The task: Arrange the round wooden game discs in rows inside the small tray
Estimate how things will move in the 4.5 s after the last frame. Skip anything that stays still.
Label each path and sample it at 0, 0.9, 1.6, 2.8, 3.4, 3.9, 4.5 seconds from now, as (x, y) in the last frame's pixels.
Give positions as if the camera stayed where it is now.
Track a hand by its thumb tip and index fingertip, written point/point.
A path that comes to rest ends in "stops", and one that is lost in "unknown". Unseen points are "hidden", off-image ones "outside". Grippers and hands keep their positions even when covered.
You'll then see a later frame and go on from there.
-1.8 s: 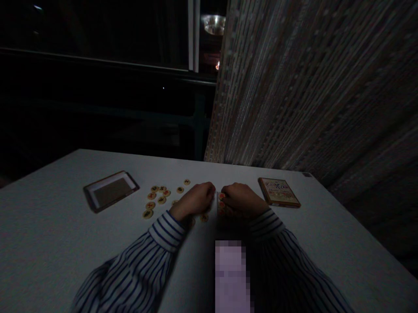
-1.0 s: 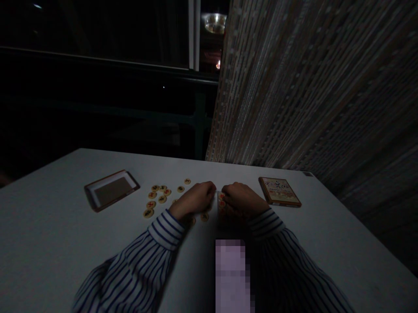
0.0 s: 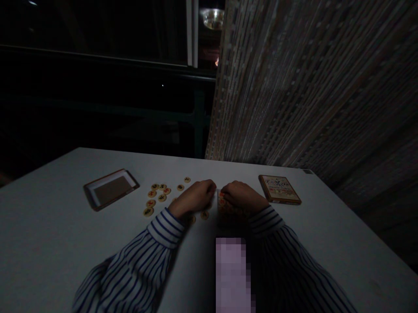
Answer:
left hand: (212, 192)/(216, 193) (211, 192)/(216, 192) (212, 191)/(216, 192) (220, 220)/(225, 214) (222, 229)/(226, 219) stops
right hand: (226, 195)/(225, 195) (226, 196)/(225, 195) (227, 193)/(227, 194) (256, 212)/(253, 204) (253, 215)/(247, 207) stops

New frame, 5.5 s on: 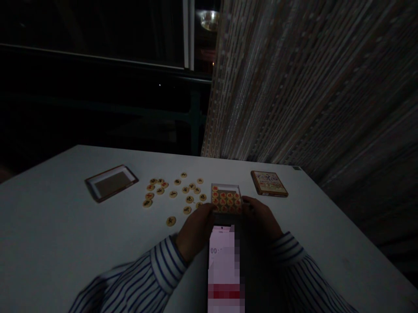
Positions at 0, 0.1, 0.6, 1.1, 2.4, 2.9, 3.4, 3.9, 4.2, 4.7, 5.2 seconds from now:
round wooden disc with red character: (150, 196) (150, 196) (150, 196) hidden (150, 187) (151, 185) (156, 187) (162, 190) (163, 188) (177, 190) (194, 188)
left hand: (214, 216)/(218, 208) (213, 213)/(218, 207) (182, 187)/(184, 186) (144, 185)/(144, 187) (151, 191)/(150, 184) (156, 186)/(153, 178) (164, 188)/(162, 183) (167, 191)/(166, 185) (167, 189)/(167, 184) (179, 189)/(179, 184) (195, 188)/(196, 184)
right hand: (245, 205)/(240, 197) (245, 205)/(241, 197) (246, 203)/(243, 197) (241, 192)/(241, 189) (189, 188)/(188, 187) (199, 190)/(198, 187) (214, 200)/(210, 197) (219, 202)/(216, 200) (222, 202)/(219, 200) (225, 201)/(221, 198) (227, 200)/(223, 199)

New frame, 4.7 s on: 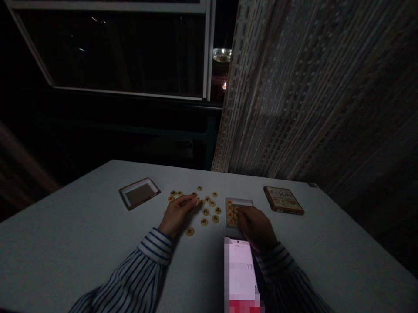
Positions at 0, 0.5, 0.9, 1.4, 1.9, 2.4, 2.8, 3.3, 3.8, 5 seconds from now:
round wooden disc with red character: (197, 201) (212, 200) (221, 202) (230, 204) (231, 206) (234, 209) (235, 211) (246, 204) (245, 196) (237, 203)
left hand: (199, 200)/(198, 196) (213, 200)/(213, 197) (221, 199)/(222, 196) (232, 203)/(232, 197) (234, 207)/(232, 199) (236, 209)/(235, 204) (235, 210)/(235, 207) (228, 212)/(231, 209) (229, 216)/(232, 215) (226, 218)/(230, 216)
right hand: (241, 214)/(236, 211) (242, 213)/(237, 213) (243, 213)/(238, 211) (244, 212)/(240, 211) (244, 212)/(238, 210) (236, 215)/(234, 207) (234, 216)/(233, 207) (246, 210)/(245, 202) (246, 200)/(244, 193) (238, 204)/(238, 202)

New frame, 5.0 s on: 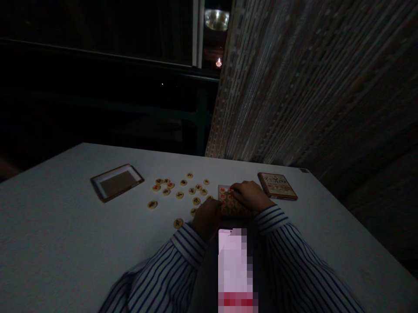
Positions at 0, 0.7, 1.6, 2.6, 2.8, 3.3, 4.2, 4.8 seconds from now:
right hand: (232, 191)/(232, 190) (233, 193)/(232, 192) (233, 193)/(233, 195) (233, 194)/(229, 191) (233, 193)/(229, 192) (236, 194)/(237, 196) stops

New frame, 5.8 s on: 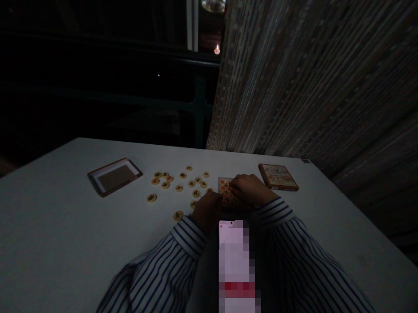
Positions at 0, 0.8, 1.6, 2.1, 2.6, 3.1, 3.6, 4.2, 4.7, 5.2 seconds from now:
right hand: (233, 189)/(234, 189) (241, 186)/(238, 186) (242, 189)/(239, 189) (243, 190)/(240, 189) (242, 190)/(238, 189) (244, 187)/(240, 187) (248, 189)/(244, 187) (249, 189)/(244, 188) (241, 186)/(241, 186) (237, 179)/(237, 181)

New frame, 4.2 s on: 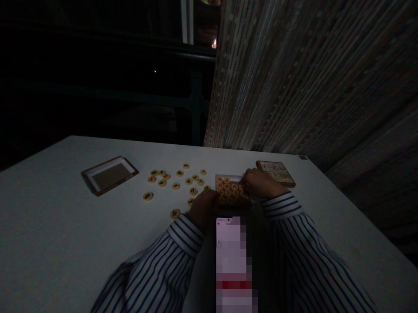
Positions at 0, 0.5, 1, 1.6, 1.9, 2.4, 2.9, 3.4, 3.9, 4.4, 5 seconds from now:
round wooden disc with red character: (152, 179) (152, 179) (152, 179) (152, 179) (152, 179) (152, 179) (151, 179) (151, 179) (153, 173) (160, 173) (179, 175)
left hand: (217, 199)/(220, 198) (217, 199)/(221, 198) (218, 195)/(221, 196) (194, 175)/(192, 178) (160, 167)/(160, 169) (142, 171)/(145, 170) (153, 180)/(152, 176) (153, 178)/(153, 176) (156, 174)/(154, 166) (163, 176)/(164, 168) (185, 178)/(181, 171)
right hand: (246, 186)/(242, 185) (238, 183)/(238, 183) (234, 176)/(234, 178) (239, 168)/(238, 169) (234, 170)/(235, 172) (219, 170)/(218, 172) (184, 177)/(182, 174) (177, 180)/(175, 177) (185, 179)/(183, 176) (200, 178)/(195, 174) (221, 178)/(215, 172)

